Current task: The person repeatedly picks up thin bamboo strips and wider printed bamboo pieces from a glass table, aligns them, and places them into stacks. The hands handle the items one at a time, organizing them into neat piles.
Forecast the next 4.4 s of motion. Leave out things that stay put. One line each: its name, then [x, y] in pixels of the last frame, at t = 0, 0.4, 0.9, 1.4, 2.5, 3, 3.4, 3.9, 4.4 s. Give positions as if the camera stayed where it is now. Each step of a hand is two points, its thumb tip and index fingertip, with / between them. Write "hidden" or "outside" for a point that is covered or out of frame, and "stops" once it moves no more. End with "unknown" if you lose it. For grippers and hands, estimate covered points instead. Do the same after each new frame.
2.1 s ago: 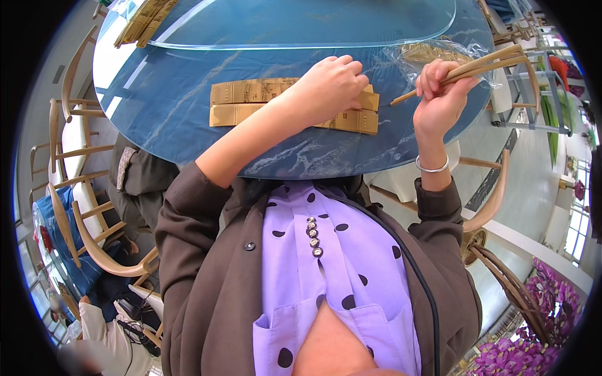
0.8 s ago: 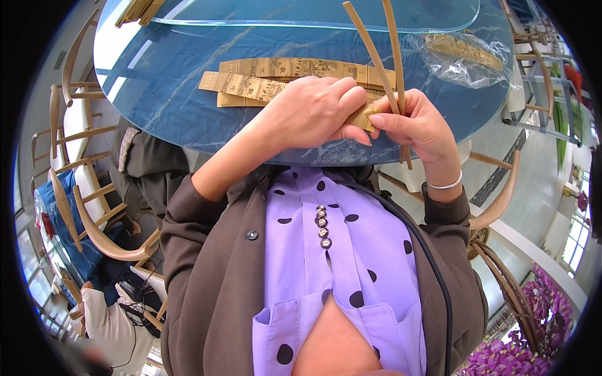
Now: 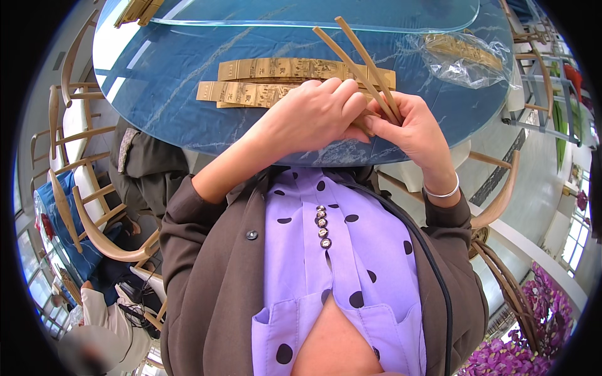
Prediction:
pair of wooden chopsticks: [384, 98] [382, 101] [389, 96] [391, 89] [365, 97] [348, 103] [316, 94] [324, 73] [312, 83]
gold printed chopstick sleeve: [287, 96] [286, 98] [286, 94] [275, 86] [274, 83] [264, 74] [228, 65] [261, 16] [236, 32]
left hand: [360, 135]/[351, 103] [359, 130]/[354, 104] [358, 123]/[360, 98] [341, 102]/[335, 77] [338, 102]/[332, 77] [285, 105]/[306, 128] [269, 72]/[303, 74] [293, 54]/[308, 66] [252, 38]/[288, 53]
right hand: [363, 117]/[361, 114] [361, 120]/[361, 122] [368, 115]/[368, 116] [416, 105]/[407, 111] [410, 112]/[410, 121] [389, 121]/[382, 129] [358, 126]/[355, 126] [349, 121]/[340, 111] [339, 124]/[327, 116]

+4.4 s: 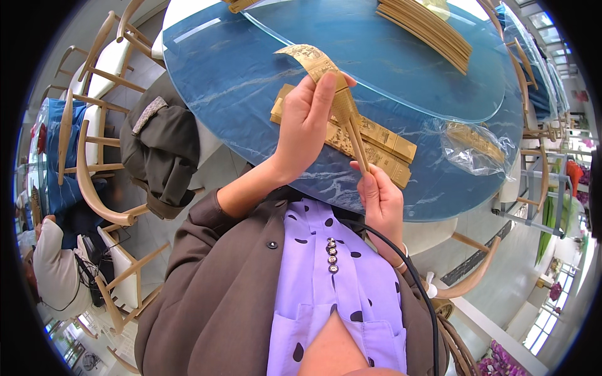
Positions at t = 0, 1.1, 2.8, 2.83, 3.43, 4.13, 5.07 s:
pair of wooden chopsticks: [354, 133] [363, 142] [363, 123] [364, 124] [353, 120] [351, 129] [350, 153]
gold printed chopstick sleeve: [322, 68] [345, 77] [368, 28] [369, 30] [355, 25] [363, 34] [367, 45]
left hand: [334, 80]/[350, 103] [357, 129]/[351, 141] [368, 86]/[364, 94] [369, 89]/[365, 97] [358, 85]/[359, 98] [359, 96]/[357, 106] [361, 114]/[358, 120]
right hand: [364, 173]/[354, 164] [365, 169]/[353, 161] [339, 199]/[342, 205] [339, 199]/[341, 205] [332, 203]/[347, 189] [324, 205]/[344, 199] [325, 197]/[346, 193]

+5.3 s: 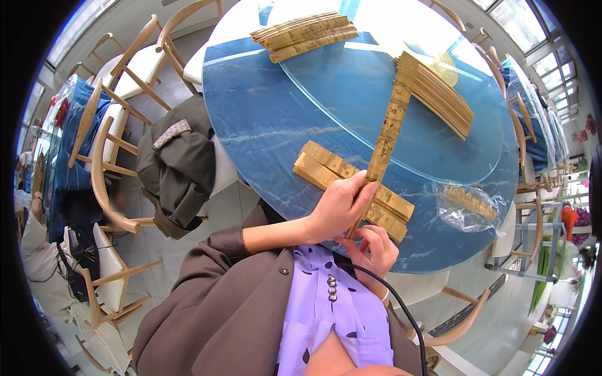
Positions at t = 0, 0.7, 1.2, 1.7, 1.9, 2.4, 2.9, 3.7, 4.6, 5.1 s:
pair of wooden chopsticks: [356, 224] [365, 215] [363, 229] hidden hidden hidden hidden hidden hidden hidden
gold printed chopstick sleeve: [391, 127] [371, 124] [390, 136] [394, 146] [386, 145] [395, 148] [393, 144] [370, 142] [392, 143] [380, 104]
left hand: [374, 184]/[370, 189] [364, 126]/[378, 150] [384, 153]/[385, 174] [387, 158]/[383, 177] [383, 148]/[379, 169] [390, 158]/[380, 175] [383, 159]/[377, 178] [368, 137]/[377, 159] [388, 177]/[384, 188] [355, 154]/[350, 155]
right hand: [336, 238]/[358, 233] [352, 233]/[367, 225] [349, 235]/[368, 230] [349, 233]/[365, 226] [357, 228]/[371, 215] [358, 229]/[368, 222] [354, 227]/[360, 216] [365, 213]/[369, 208] [364, 215]/[371, 218] [362, 207]/[360, 208]

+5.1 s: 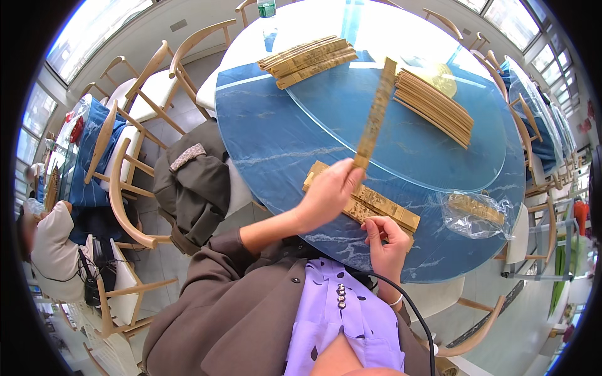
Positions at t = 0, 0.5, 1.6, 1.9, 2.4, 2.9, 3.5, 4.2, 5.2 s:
gold printed chopstick sleeve: [374, 122] [312, 53] [312, 57] stops
pile of wooden chopsticks: [435, 107] [435, 107] [435, 107] [431, 103] [432, 109] [422, 128] [415, 132] [424, 136] [423, 137]
left hand: [359, 171]/[355, 172] [292, 71]/[289, 72] [307, 72]/[302, 53] [356, 138]/[361, 116] [359, 164]/[368, 134] [371, 159]/[374, 129] [393, 146]/[385, 134] [398, 150]/[389, 140] [304, 187]/[298, 183]
right hand: [368, 220]/[366, 222] [373, 220]/[372, 222] [424, 158]/[427, 159] [436, 85]/[437, 88] [423, 82]/[427, 87] [416, 97]/[421, 99] [406, 103]/[411, 102] [410, 106]/[413, 105] [408, 153]/[411, 151]

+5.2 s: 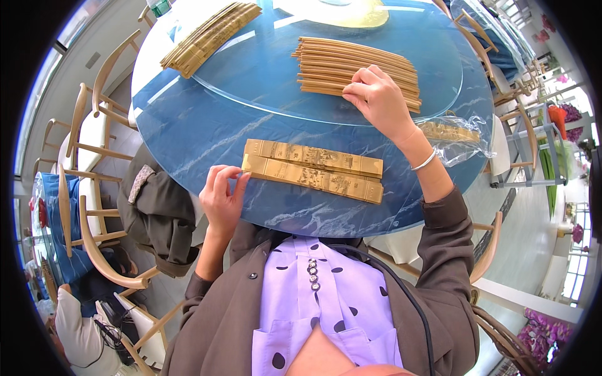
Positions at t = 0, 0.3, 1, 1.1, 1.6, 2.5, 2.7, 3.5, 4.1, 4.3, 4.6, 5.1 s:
pair of wooden chopsticks: [357, 96] [359, 94] [363, 101] [362, 98] [453, 150] [408, 173] [407, 175] [394, 180] [389, 179] stops
gold printed chopstick sleeve: [314, 156] [314, 156] [314, 156] [314, 156] [314, 157] [316, 156] [316, 156] [306, 160] [309, 153] [298, 173] [298, 163] [294, 168]
left hand: [246, 172]/[237, 170] [251, 175]/[241, 173] [255, 176]/[244, 174] [255, 175]/[244, 174] [332, 169]/[327, 156] [365, 180]/[370, 158] [361, 187]/[373, 164] [356, 192]/[364, 172] [353, 192]/[359, 170] [350, 201]/[353, 177] [353, 196]/[350, 172] [354, 198]/[346, 174]
right hand: [346, 95]/[349, 92] [342, 101]/[345, 94] [344, 100]/[349, 96] [344, 96]/[349, 93] [463, 132]/[453, 132] [385, 168]/[382, 165] [383, 180]/[378, 174] [366, 183]/[364, 176] [363, 185]/[360, 182] stops

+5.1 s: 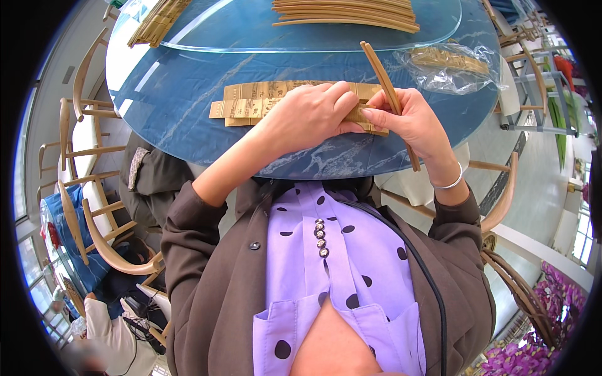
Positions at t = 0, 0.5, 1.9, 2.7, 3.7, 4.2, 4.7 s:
pair of wooden chopsticks: [394, 103] [400, 94] [358, 114] [364, 121] [333, 101] [337, 103] [339, 109]
gold printed chopstick sleeve: [284, 108] [277, 102] [266, 88] [261, 76] [239, 61] [255, 67] [263, 74]
left hand: [357, 132]/[343, 105] [350, 128]/[330, 98] [302, 99]/[313, 109] [291, 87]/[300, 103] [257, 72]/[286, 72] [270, 78]/[301, 88] [288, 88]/[308, 112]
right hand: [363, 114]/[365, 114] [391, 90]/[387, 107] [349, 122]/[334, 103] [349, 117]/[348, 97] [390, 150]/[394, 127] [387, 151]/[389, 130] [381, 151]/[383, 129]

